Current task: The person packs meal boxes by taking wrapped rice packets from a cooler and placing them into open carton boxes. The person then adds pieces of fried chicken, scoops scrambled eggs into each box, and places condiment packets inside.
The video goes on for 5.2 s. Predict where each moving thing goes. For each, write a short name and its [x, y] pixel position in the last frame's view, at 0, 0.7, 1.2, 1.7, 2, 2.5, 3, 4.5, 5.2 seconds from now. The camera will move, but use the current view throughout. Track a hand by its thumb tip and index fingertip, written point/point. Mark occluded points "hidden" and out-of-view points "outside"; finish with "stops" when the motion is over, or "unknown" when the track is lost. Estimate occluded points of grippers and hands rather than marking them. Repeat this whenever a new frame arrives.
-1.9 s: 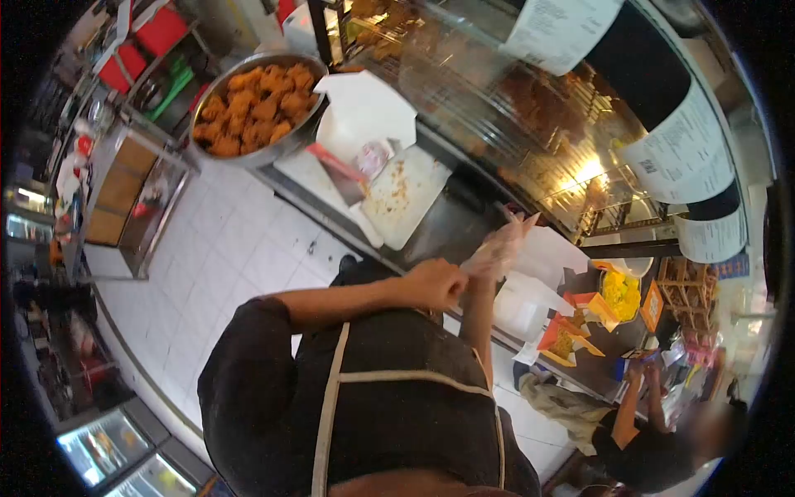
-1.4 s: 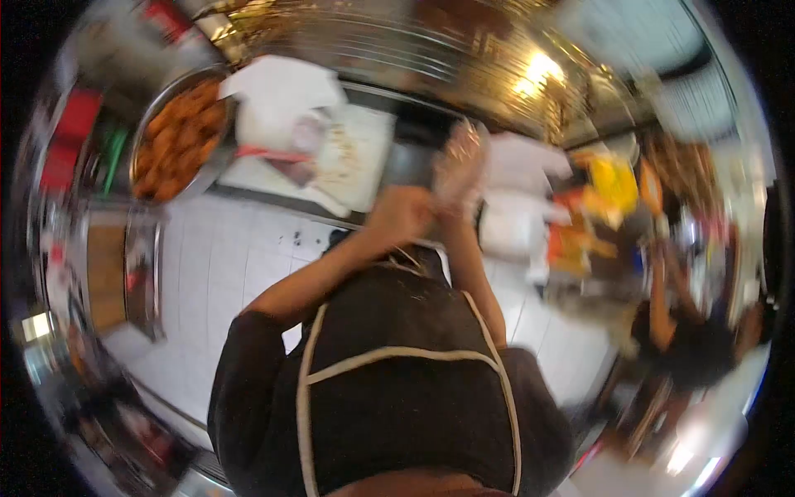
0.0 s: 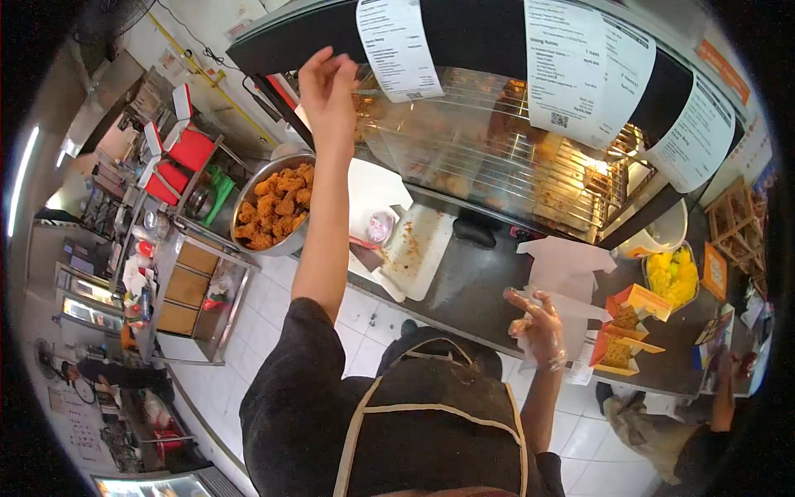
white printed order receipt: [397, 47] [370, 86] [243, 146] [195, 239] [221, 301] [318, 365] [317, 364] [330, 309] [325, 317]
golden fried chicken piece: hidden hidden hidden hidden hidden hidden hidden [513, 320] [564, 329]
left hand: [349, 67]/[335, 57] [321, 91]/[322, 69] [209, 167]/[198, 144] [182, 241]/[174, 235] [225, 310]/[219, 306] [311, 368]/[307, 364] [310, 367]/[307, 363] [320, 311]/[319, 299] [312, 319]/[311, 305]
right hand: [536, 308]/[536, 292] [516, 340]/[523, 338] [445, 284]/[453, 282] [352, 224]/[371, 212] [330, 180]/[328, 157] [339, 151]/[344, 150] [342, 144]/[355, 127] [524, 311]/[522, 309] [595, 353]/[598, 355]

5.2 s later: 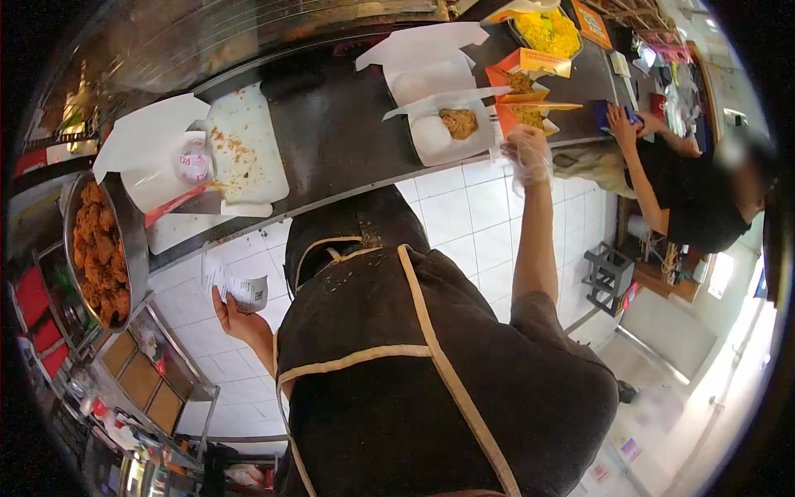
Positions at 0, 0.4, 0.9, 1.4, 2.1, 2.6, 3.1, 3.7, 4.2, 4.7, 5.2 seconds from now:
white printed order receipt: [235, 282] [212, 306] [248, 325] [257, 320] [240, 306] [248, 308] [249, 307] [263, 309] [268, 315] [269, 314] [265, 301]
left hand: [228, 296]/[215, 287] [214, 322]/[200, 317] [249, 335]/[242, 332] [255, 329]/[251, 326] [238, 318]/[235, 311] [246, 319]/[243, 313] [247, 318]/[244, 312] [262, 319]/[259, 314] [266, 323]/[262, 318] [269, 321]/[263, 317] [264, 312]/[260, 306]
right hand: [507, 132]/[509, 131] [229, 143]/[233, 124] [91, 155]/[94, 139] [111, 79]/[112, 60] [97, 124]/[97, 99] [118, 65]/[119, 63] [110, 107]/[116, 78] [127, 62]/[138, 52] [133, 44]/[139, 38] [140, 33]/[147, 28] [142, 35]/[150, 31]

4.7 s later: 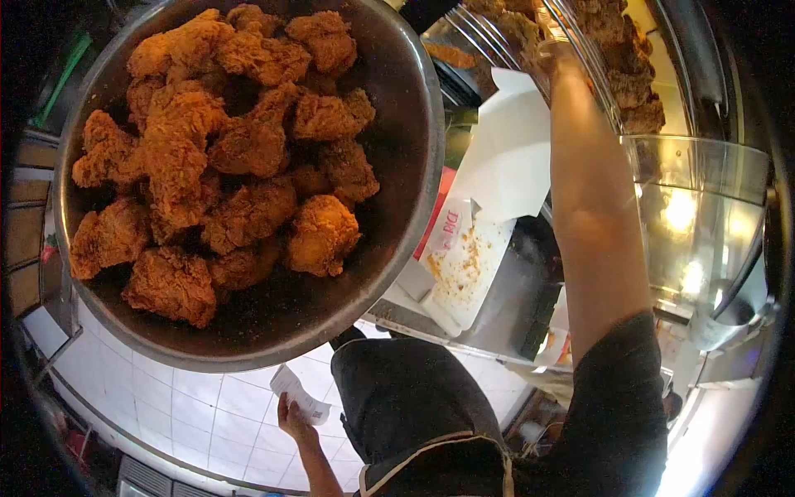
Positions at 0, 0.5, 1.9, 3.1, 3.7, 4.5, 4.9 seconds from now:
white printed order receipt: [299, 395] [309, 383] [284, 383] [312, 420] [299, 392] [326, 346] [361, 382]
dark brown fried chicken piece: hidden hidden hidden hidden [642, 292] [613, 357] [633, 344]
left hand: [296, 404]/[284, 391] [304, 396]/[294, 382] [277, 392]/[264, 375] [308, 428]/[299, 417] [293, 397]/[282, 382] [319, 356]/[315, 338] [358, 392]/[351, 378]
right hand: [539, 40]/[541, 45] [538, 45]/[539, 51] [587, 128]/[587, 112] [501, 24]/[503, 13] [685, 247]/[664, 231] [627, 345]/[623, 345] [643, 333]/[636, 337]

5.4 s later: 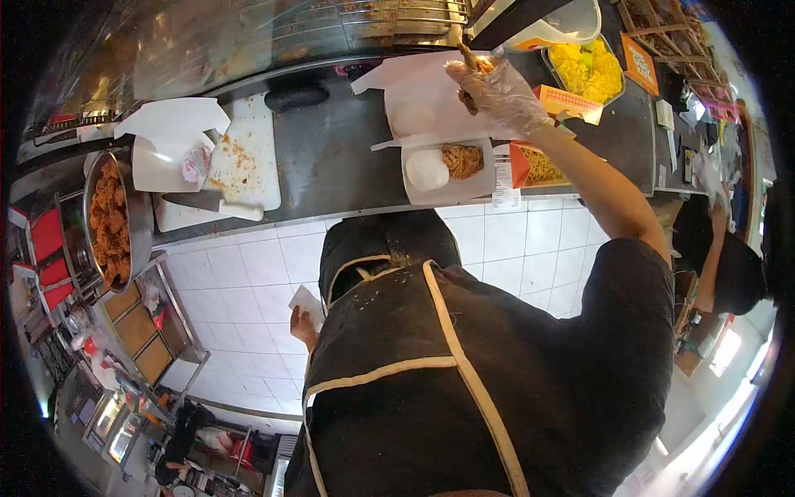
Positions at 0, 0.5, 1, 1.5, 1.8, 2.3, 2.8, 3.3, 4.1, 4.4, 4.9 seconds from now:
white printed order receipt: [307, 306] [295, 294] [301, 302] [313, 314] [306, 300] [310, 302] [316, 303] [326, 306] [326, 308] [299, 302] [249, 304]
dark brown fried chicken piece: [471, 87] [458, 76] [448, 109] [455, 106] [451, 106] [447, 113] [443, 118] [448, 116] stops
left hand: [304, 313]/[297, 304] [292, 301]/[284, 291] [298, 311]/[291, 299] [311, 323]/[304, 312] [304, 310]/[297, 299] [308, 310]/[301, 299] [313, 313]/[306, 303] [322, 313]/[314, 304] [320, 314]/[313, 306] [294, 310]/[287, 303] [246, 312]/[237, 307]
right hand: [449, 74]/[468, 90] [453, 100]/[463, 86] [473, 101]/[462, 89] [466, 112]/[450, 95] [462, 108]/[448, 95] [450, 102]/[450, 96] [439, 121]/[443, 115] [445, 112]/[444, 112] [418, 78]/[418, 76] [223, 166]/[230, 165] [120, 197]/[125, 189]

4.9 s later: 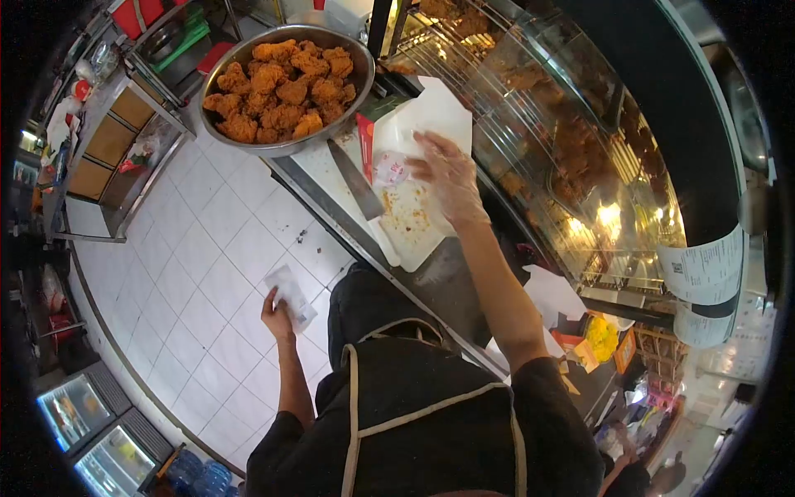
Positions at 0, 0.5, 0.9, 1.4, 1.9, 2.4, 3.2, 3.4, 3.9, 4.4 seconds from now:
white printed order receipt: [291, 298] [437, 206] [550, 299] [589, 386] [469, 350] [482, 335] stops
left hand: [282, 302]/[276, 288] [403, 198]/[420, 185] [537, 278]/[548, 274] [583, 395]/[590, 375] [456, 359]/[467, 348] [490, 340]/[499, 321] [571, 369]/[576, 366] [595, 370]/[598, 367] [605, 359]/[609, 359] [558, 371]/[563, 366]
right hand: [432, 147]/[425, 141] [485, 331]/[479, 333] [496, 401]/[494, 401] [561, 422]/[562, 413] [523, 374]/[520, 372] [536, 384]/[536, 384] [621, 341]/[622, 339] [607, 341]/[607, 343] [605, 346]/[603, 344] [618, 336]/[620, 330]

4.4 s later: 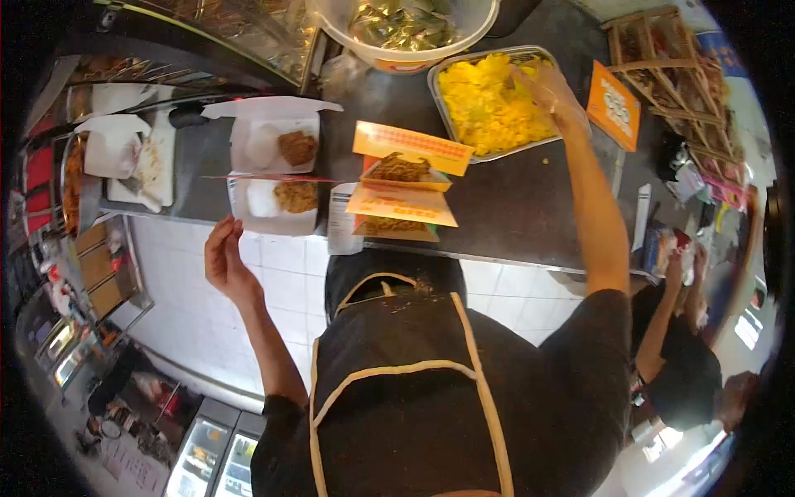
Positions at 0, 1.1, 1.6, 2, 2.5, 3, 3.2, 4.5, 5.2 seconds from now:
small green scoop: [515, 80] [499, 92] [490, 102] [450, 94] [265, 226] [474, 99] [509, 97] [507, 107] [247, 160]
left hand: [231, 235]/[231, 224] [258, 302]/[251, 291] [266, 311]/[263, 302] [276, 305]/[276, 298] [267, 298]/[266, 289] [276, 290]/[276, 281] [269, 291]/[268, 280] [263, 285]/[259, 274] [271, 262]/[258, 239]
right hand: [520, 75]/[530, 64] [496, 100]/[498, 77] [483, 117]/[494, 90] [455, 87]/[453, 84] [284, 234]/[269, 207] [460, 135]/[467, 93] [494, 106]/[513, 75] [500, 101]/[514, 93] [267, 170]/[252, 149]

